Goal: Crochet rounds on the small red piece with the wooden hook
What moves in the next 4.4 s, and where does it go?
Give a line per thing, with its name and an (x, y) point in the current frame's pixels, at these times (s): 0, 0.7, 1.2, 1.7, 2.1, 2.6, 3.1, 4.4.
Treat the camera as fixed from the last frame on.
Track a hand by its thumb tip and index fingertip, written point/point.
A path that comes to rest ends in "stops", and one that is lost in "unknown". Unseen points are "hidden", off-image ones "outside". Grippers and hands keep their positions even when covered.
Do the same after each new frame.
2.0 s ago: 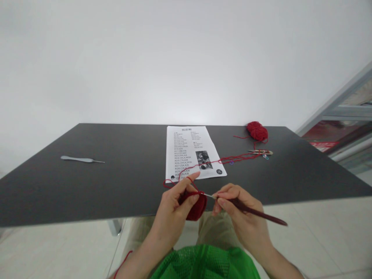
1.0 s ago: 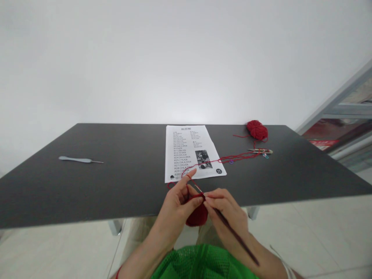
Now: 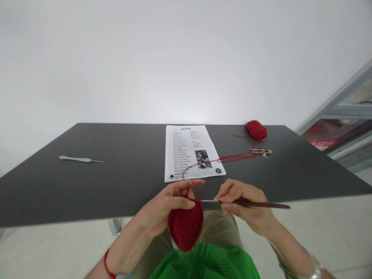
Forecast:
small red crochet piece: (186, 224) (194, 211) (195, 212) (196, 213) (198, 216) (196, 210) (196, 208) (191, 217)
wooden-handled crochet hook: (245, 204) (227, 192) (237, 197) (242, 210) (230, 230) (224, 226) (241, 209) (242, 206)
left hand: (197, 205)/(204, 184) (200, 199)/(201, 180) (201, 197)/(198, 176) (202, 196)/(198, 177) (204, 198)/(199, 180) (203, 194)/(199, 176) (197, 196)/(200, 176) (201, 198)/(202, 178)
right hand: (220, 206)/(223, 208) (216, 191)/(219, 193) (218, 194)/(221, 197) (215, 202)/(216, 208) (208, 210)/(203, 213) (207, 205)/(202, 205) (218, 203)/(217, 206) (219, 202)/(220, 203)

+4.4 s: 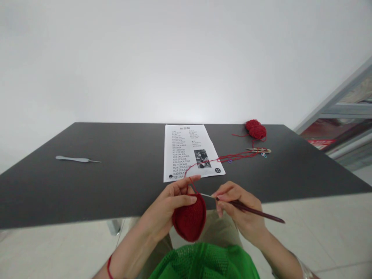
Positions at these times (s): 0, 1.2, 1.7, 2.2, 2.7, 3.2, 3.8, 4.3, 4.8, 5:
small red crochet piece: (189, 218) (196, 214) (197, 212) (198, 216) (196, 218) (197, 213) (196, 212) (197, 218) (190, 223) (185, 228)
wooden-handled crochet hook: (241, 206) (229, 195) (241, 201) (240, 238) (219, 236) (243, 232) (244, 206) (222, 229) (246, 206) (248, 207)
left hand: (200, 199)/(201, 178) (204, 200)/(202, 181) (199, 196)/(198, 177) (203, 200)/(198, 178) (206, 198)/(201, 181) (199, 196)/(200, 178) (198, 198)/(202, 182) (208, 199)/(204, 180) (202, 202)/(204, 185) (200, 207)/(205, 189)
right hand: (219, 202)/(219, 203) (217, 190)/(221, 194) (218, 198)/(222, 201) (212, 213)/(208, 217) (209, 213)/(200, 212) (217, 210)/(215, 216) (221, 204)/(223, 209) (211, 214)/(204, 213) (223, 205)/(222, 208) (225, 209)/(225, 213)

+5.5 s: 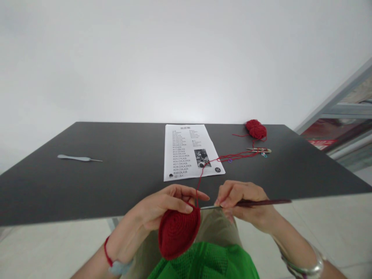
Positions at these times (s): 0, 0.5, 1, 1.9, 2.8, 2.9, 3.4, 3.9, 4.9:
small red crochet piece: (179, 231) (197, 211) (194, 213) (199, 220) (196, 205) (195, 205) (194, 205) (194, 207) (192, 216)
wooden-handled crochet hook: (245, 204) (227, 191) (238, 198) (226, 231) (233, 205) (236, 206) (245, 212) (244, 200) (244, 207)
left hand: (193, 215)/(206, 199) (202, 198)/(203, 185) (200, 197)/(201, 183) (208, 199)/(204, 180) (201, 194)/(201, 174) (200, 191)/(198, 171) (195, 193)/(200, 173) (195, 195)/(202, 182) (201, 197)/(203, 179)
right hand: (222, 212)/(224, 215) (215, 188)/(220, 191) (216, 195)/(219, 197) (205, 209)/(197, 208) (212, 198)/(213, 199) (215, 199)/(216, 200) (217, 201)/(216, 206) (220, 195)/(224, 200) (221, 202)/(220, 204)

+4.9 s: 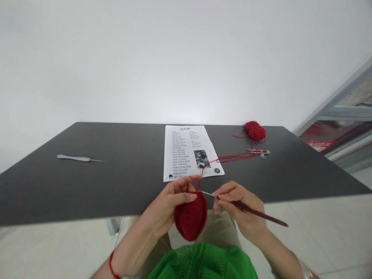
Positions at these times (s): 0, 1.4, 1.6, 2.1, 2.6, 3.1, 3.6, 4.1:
small red crochet piece: (191, 216) (194, 214) (195, 215) (196, 215) (195, 213) (193, 206) (197, 216) (193, 218)
wooden-handled crochet hook: (243, 207) (242, 199) (243, 204) (243, 228) (220, 230) (242, 231) (231, 199) (232, 205)
right hand: (220, 202)/(219, 204) (221, 198)/(224, 199) (219, 200)/(221, 204) (214, 208)/(211, 214) (207, 210)/(200, 208) (215, 212)/(211, 216) (215, 196)/(217, 200) (213, 200)/(213, 201)

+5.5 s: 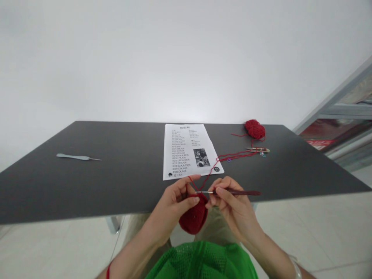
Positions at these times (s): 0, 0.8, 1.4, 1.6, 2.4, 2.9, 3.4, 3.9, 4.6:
small red crochet piece: (194, 215) (193, 218) (195, 218) (194, 213) (193, 213) (195, 213) (194, 217) (185, 221) (182, 220)
wooden-handled crochet hook: (228, 192) (242, 210) (218, 230) (221, 229) (240, 208) (226, 195) (229, 216) (242, 215) (230, 192)
left hand: (203, 198)/(202, 179) (202, 197)/(200, 178) (206, 199)/(200, 180) (200, 193)/(196, 175) (196, 199)/(200, 179) (200, 198)/(200, 173) (203, 196)/(200, 175) (196, 203)/(201, 180) (197, 205)/(204, 187)
right hand: (217, 189)/(221, 193) (216, 202)/(217, 207) (206, 214)/(194, 212) (206, 210)/(199, 208) (214, 203)/(215, 212) (214, 193)/(216, 196) (208, 201)/(206, 202) (217, 210)/(213, 216) (221, 195)/(224, 197)

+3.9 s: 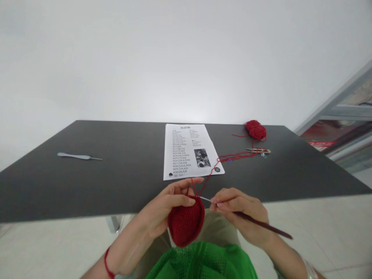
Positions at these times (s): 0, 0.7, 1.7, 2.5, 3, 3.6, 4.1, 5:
small red crochet piece: (187, 222) (183, 221) (196, 218) (197, 218) (196, 218) (193, 207) (193, 205) (193, 217)
wooden-handled crochet hook: (245, 216) (232, 193) (241, 208) (221, 228) (224, 227) (235, 206) (242, 234) (231, 202)
left hand: (197, 203)/(203, 181) (198, 206)/(206, 188) (203, 199)/(202, 180) (205, 197)/(200, 178) (203, 195)/(200, 179) (196, 191)/(196, 174) (193, 192)/(198, 195) (200, 195)/(199, 177)
right hand: (219, 211)/(215, 217) (223, 196)/(226, 198) (217, 202)/(218, 208) (204, 210)/(196, 209) (211, 211)/(200, 215) (216, 199)/(215, 203) (217, 209)/(216, 215) (214, 198)/(214, 201)

